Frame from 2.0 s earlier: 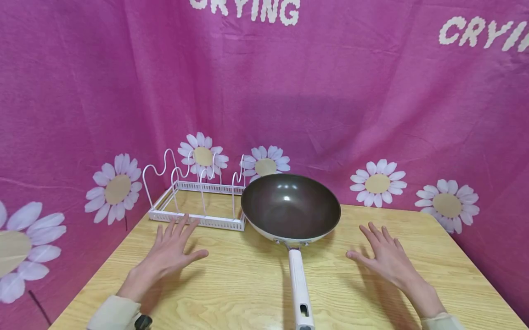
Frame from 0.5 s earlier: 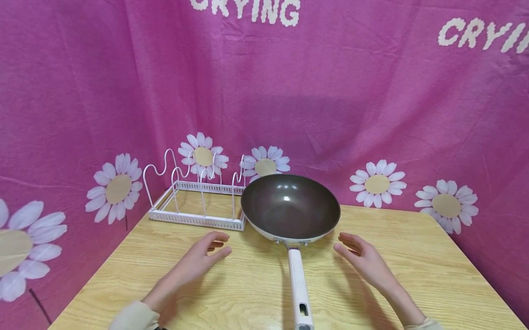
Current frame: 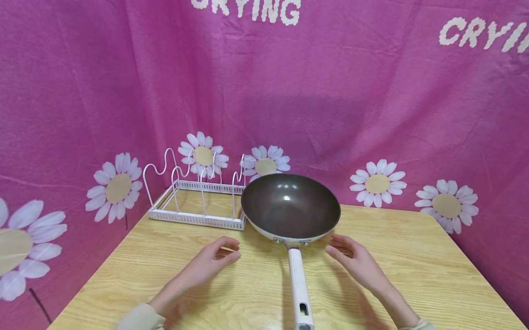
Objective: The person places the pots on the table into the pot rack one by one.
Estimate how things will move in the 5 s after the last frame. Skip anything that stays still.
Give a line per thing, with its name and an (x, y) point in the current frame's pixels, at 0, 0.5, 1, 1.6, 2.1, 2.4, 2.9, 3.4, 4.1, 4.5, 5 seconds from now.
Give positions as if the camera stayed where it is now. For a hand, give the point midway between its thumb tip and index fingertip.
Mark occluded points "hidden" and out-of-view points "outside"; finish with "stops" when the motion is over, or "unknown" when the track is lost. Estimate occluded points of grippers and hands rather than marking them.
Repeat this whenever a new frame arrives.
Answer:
left hand: (245, 245) (253, 251) (266, 259) (279, 269) (285, 275) (289, 278) (302, 284) (313, 288) (316, 289) stops
right hand: (329, 237) (322, 240) (313, 243) (307, 247) (302, 247) (300, 248) (293, 251) (285, 250) stops

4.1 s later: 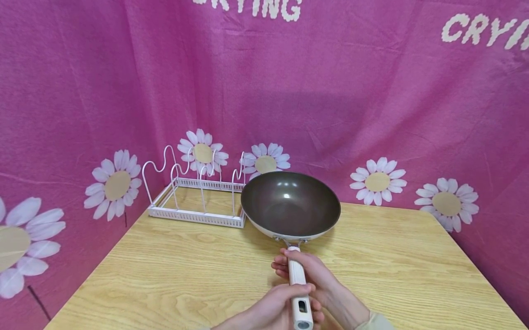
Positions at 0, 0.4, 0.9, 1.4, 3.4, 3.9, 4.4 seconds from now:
white wok with dark interior: (291, 208) (291, 208) (291, 207) (291, 208) (298, 192) (299, 179) (300, 163)
right hand: (285, 248) (284, 247) (284, 249) (284, 250) (279, 257) (277, 253) (277, 247)

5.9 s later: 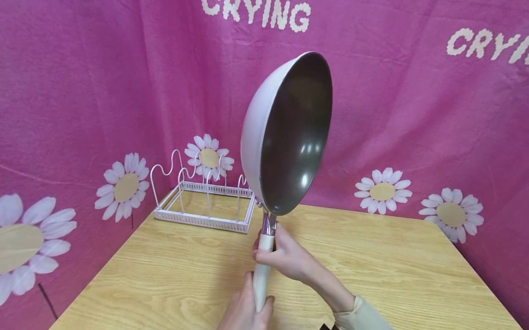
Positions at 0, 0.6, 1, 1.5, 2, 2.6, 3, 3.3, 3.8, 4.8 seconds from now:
white wok with dark interior: (286, 138) (271, 128) (255, 124) (256, 122) (245, 126) (235, 135) (230, 139) (227, 144) (229, 151) (226, 163)
left hand: (271, 281) (261, 275) (257, 272) (246, 269) (238, 267) (232, 268) (230, 269) (230, 273) (230, 276) (229, 280)
right hand: (260, 245) (246, 242) (242, 240) (234, 239) (225, 239) (218, 240) (217, 243) stops

